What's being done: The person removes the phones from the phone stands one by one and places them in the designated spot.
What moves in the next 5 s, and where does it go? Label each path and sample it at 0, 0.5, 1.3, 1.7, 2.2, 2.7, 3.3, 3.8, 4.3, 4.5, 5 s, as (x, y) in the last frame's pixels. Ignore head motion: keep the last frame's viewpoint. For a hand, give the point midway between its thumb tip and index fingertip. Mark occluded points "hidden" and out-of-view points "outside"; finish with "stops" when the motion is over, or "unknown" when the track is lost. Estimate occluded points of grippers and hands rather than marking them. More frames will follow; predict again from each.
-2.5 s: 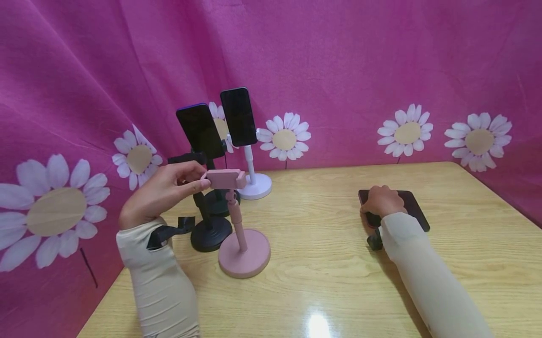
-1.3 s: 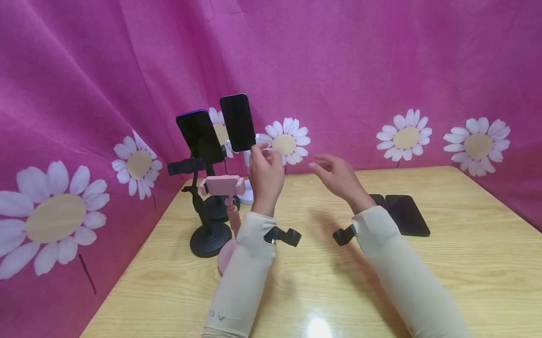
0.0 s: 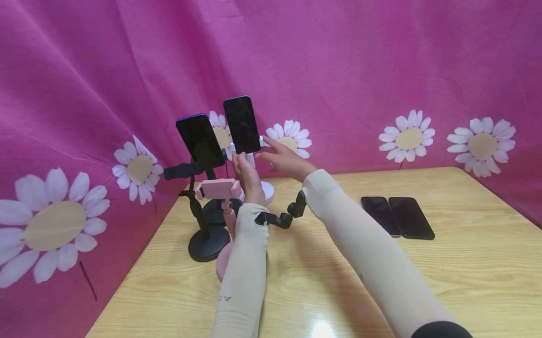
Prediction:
white phone stand: (252, 166) (262, 169) (292, 177) (296, 180) (307, 189) (311, 196) (314, 207) stops
phone with pale blue edges: (242, 125) (253, 124) (293, 128) (300, 133) (308, 137) (310, 142) (317, 151) stops
pink phone stand: (230, 225) (230, 225) (230, 225) (222, 223) stops
left hand: (243, 152) (249, 152) (280, 154) (285, 157) (292, 162) (294, 163) (303, 178) stops
right hand: (264, 147) (274, 146) (308, 146) (312, 152) (321, 159) (324, 166) (333, 178) (334, 178) (322, 147) (317, 143) (315, 143)

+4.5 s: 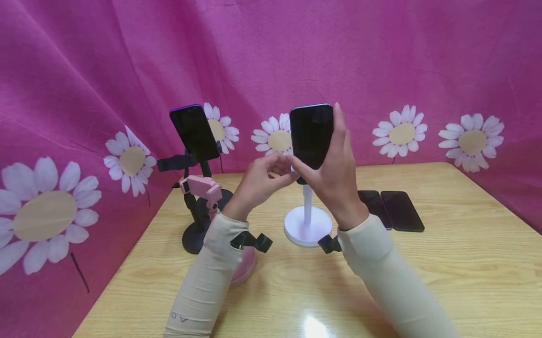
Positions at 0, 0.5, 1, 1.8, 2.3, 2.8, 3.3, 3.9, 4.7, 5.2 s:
phone with pale blue edges: (313, 144) (312, 144) (317, 142) (321, 143) (321, 144) (311, 150) (325, 142) (355, 143) (334, 197) (336, 206)
right hand: (312, 136) (310, 136) (314, 135) (316, 134) (317, 134) (310, 138) (329, 128) (352, 138) (330, 196) (335, 205)

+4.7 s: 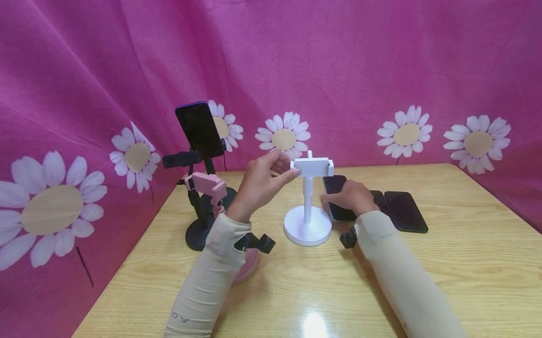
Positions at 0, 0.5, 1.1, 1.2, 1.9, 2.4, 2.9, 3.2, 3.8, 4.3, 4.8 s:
white phone stand: (308, 195) (308, 195) (310, 193) (310, 189) (318, 164) (319, 158) stops
phone with pale blue edges: (339, 196) (339, 206) (350, 207) (362, 204) stops
left hand: (298, 169) (298, 169) (301, 167) (302, 164) (314, 137) (316, 133) (294, 123) (241, 115) (201, 123) stops
right hand: (333, 196) (338, 205) (342, 204) (342, 204) (344, 204) (344, 206) (337, 196) (291, 173) (240, 147) (235, 154) (237, 151)

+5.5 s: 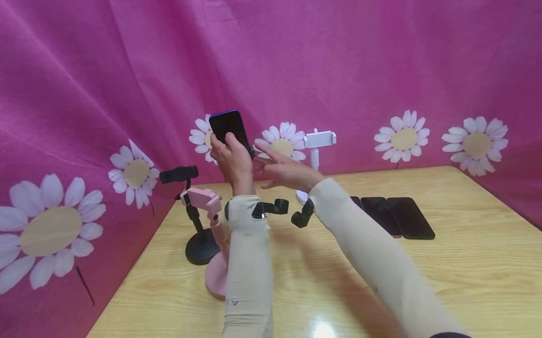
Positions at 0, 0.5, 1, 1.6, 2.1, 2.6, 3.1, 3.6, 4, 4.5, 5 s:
dark green phone stand: (252, 153) (272, 185) (286, 195) (294, 205) (294, 205) (294, 206) (294, 206) (294, 205) (294, 206) (294, 205) (288, 203)
phone with blue-violet edges: (231, 137) (268, 140) (287, 146) (299, 155) (299, 155) (300, 157) (298, 157) (298, 157) (302, 156) stops
left hand: (226, 135) (260, 140) (276, 145) (287, 156) (287, 156) (289, 169) (288, 182) (289, 181) (287, 182) (285, 181) (283, 180)
right hand: (261, 157) (293, 156) (310, 167) (321, 172) (320, 172) (308, 151) (298, 153) stops

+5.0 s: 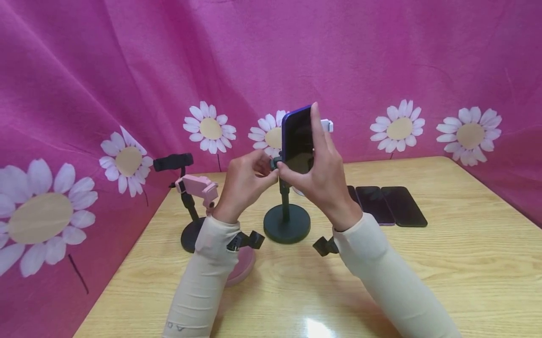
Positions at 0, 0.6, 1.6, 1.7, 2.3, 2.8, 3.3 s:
dark green phone stand: (285, 192) (285, 193) (284, 189) (285, 189) (285, 188) (284, 186) (280, 177)
phone with blue-violet edges: (299, 141) (291, 141) (436, 170) (438, 179) (434, 203) (428, 204) (427, 205)
left hand: (279, 170) (279, 169) (279, 167) (279, 167) (278, 166) (278, 163) (276, 154)
right hand: (298, 139) (291, 141) (431, 164) (433, 172) (430, 198) (426, 196) (426, 196)

